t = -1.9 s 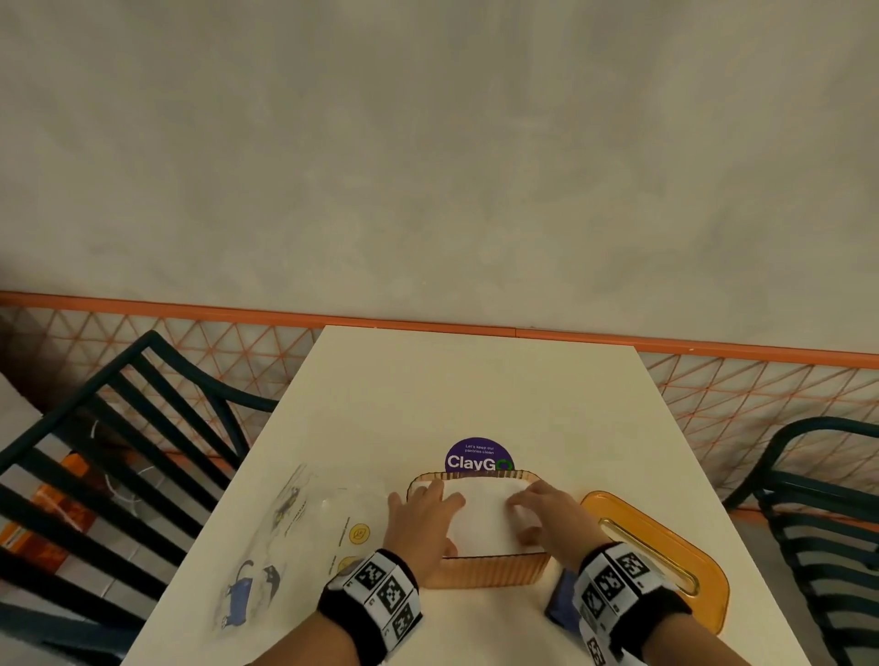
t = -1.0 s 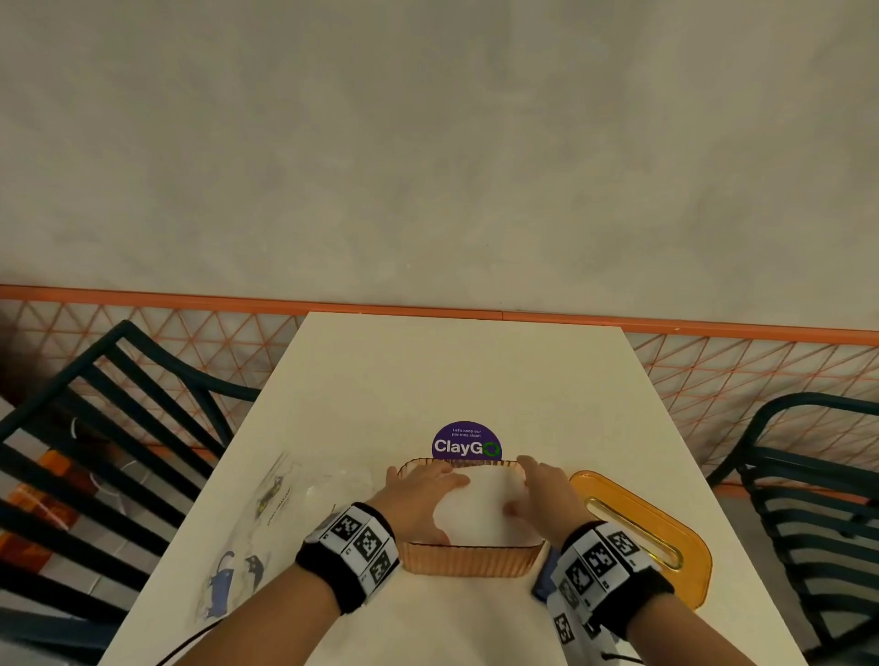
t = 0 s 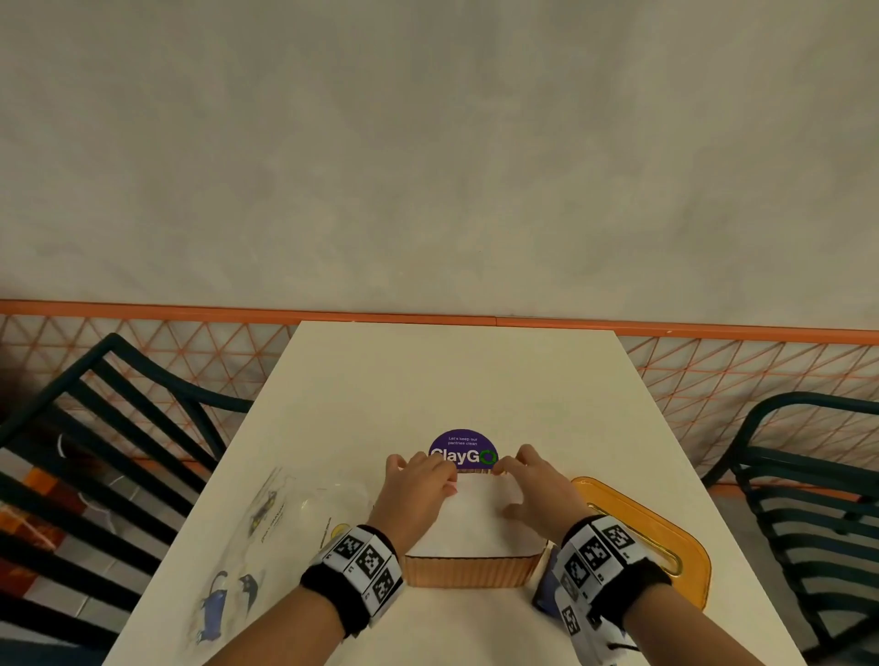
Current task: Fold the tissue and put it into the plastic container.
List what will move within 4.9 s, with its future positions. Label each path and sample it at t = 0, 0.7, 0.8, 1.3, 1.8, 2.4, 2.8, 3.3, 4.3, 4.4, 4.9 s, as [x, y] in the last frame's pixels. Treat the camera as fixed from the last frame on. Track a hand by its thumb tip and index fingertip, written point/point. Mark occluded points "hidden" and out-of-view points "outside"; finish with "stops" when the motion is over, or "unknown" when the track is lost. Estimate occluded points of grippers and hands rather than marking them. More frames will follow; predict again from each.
left hand: [457, 477]/[456, 465] [438, 518]/[438, 514] [434, 542]/[437, 527] [449, 521]/[441, 508] [444, 511]/[438, 507] [440, 485]/[441, 482] [437, 569]/[437, 534] [434, 504]/[415, 441] [424, 490]/[419, 497] [427, 490]/[421, 498] [415, 575]/[448, 537]
right hand: [501, 504]/[492, 461] [508, 505]/[503, 482] [507, 509]/[493, 464] [493, 530]/[484, 479] [502, 519]/[497, 502] [506, 495]/[517, 500] [504, 505]/[510, 494] [507, 505]/[505, 479] [514, 497]/[517, 500] [513, 500]/[519, 504] [506, 503]/[517, 496]

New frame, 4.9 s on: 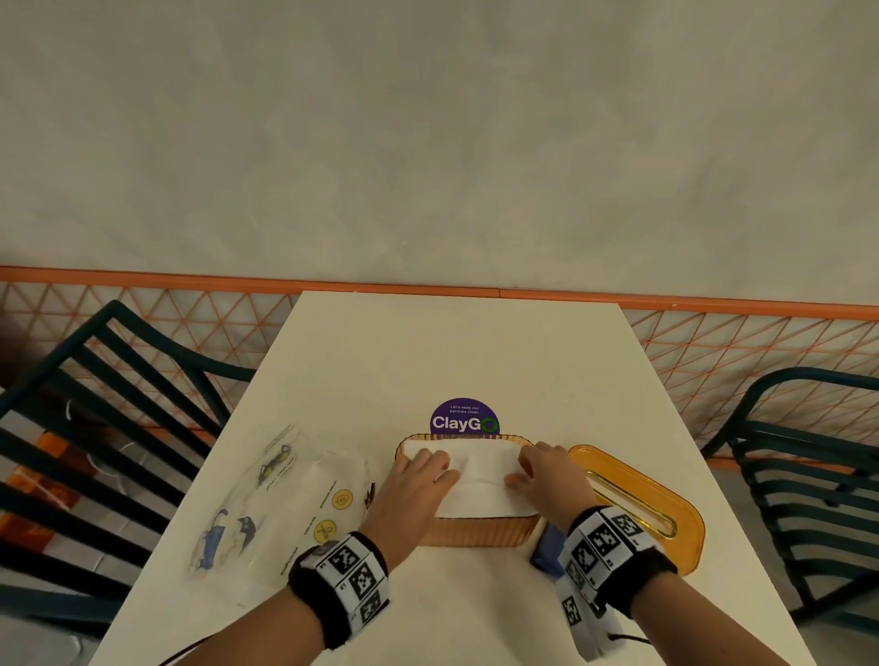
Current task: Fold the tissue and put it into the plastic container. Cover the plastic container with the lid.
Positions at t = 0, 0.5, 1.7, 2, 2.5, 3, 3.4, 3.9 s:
orange slotted plastic lid: [637, 504] [637, 504] [637, 504] [637, 504] [617, 502] [491, 459] [468, 463] [457, 467]
left hand: [417, 534]/[449, 499] [434, 499]/[452, 470] [453, 513]/[483, 473] [451, 495]/[491, 475] [446, 497]/[492, 473] [468, 502]/[471, 490] [434, 501]/[437, 481] [394, 496]/[404, 469]
right hand: [506, 467]/[518, 461] [516, 495]/[489, 466] [526, 512]/[503, 472] [599, 474]/[586, 419] [623, 559]/[637, 467] [532, 525]/[518, 406] [511, 523]/[484, 414] [506, 522]/[470, 419]

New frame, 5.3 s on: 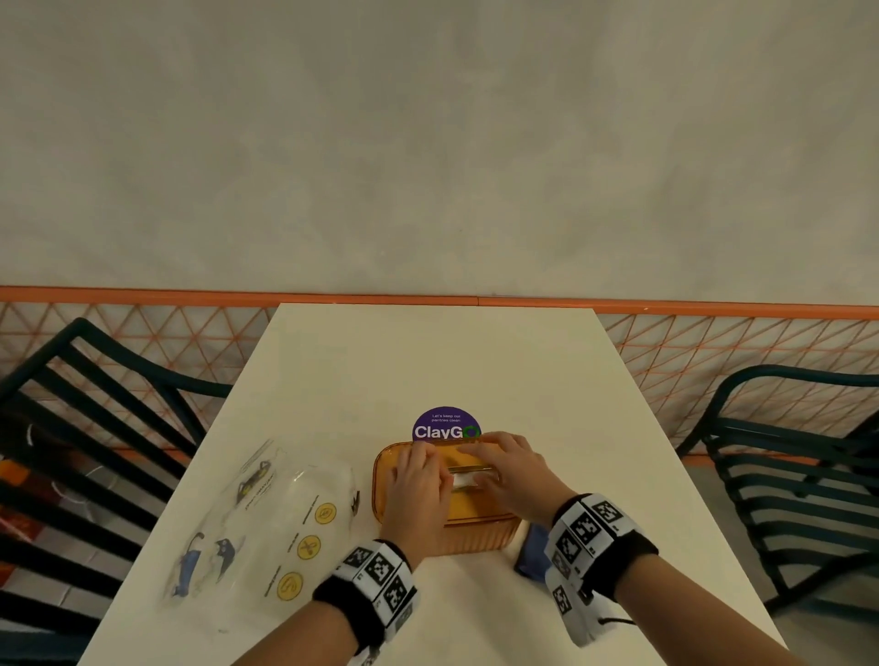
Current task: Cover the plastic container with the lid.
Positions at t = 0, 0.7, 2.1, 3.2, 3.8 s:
white tissue stack: [463, 479] [456, 480] [454, 469] [458, 455] [455, 449]
left hand: [451, 466]/[449, 465] [448, 472]/[439, 468] [407, 474]/[406, 461] [405, 439]/[403, 443] [399, 440]/[400, 439]
right hand: [472, 472]/[457, 442] [475, 480]/[456, 460] [494, 467]/[486, 437] [511, 450]/[502, 432] [507, 440]/[502, 424]

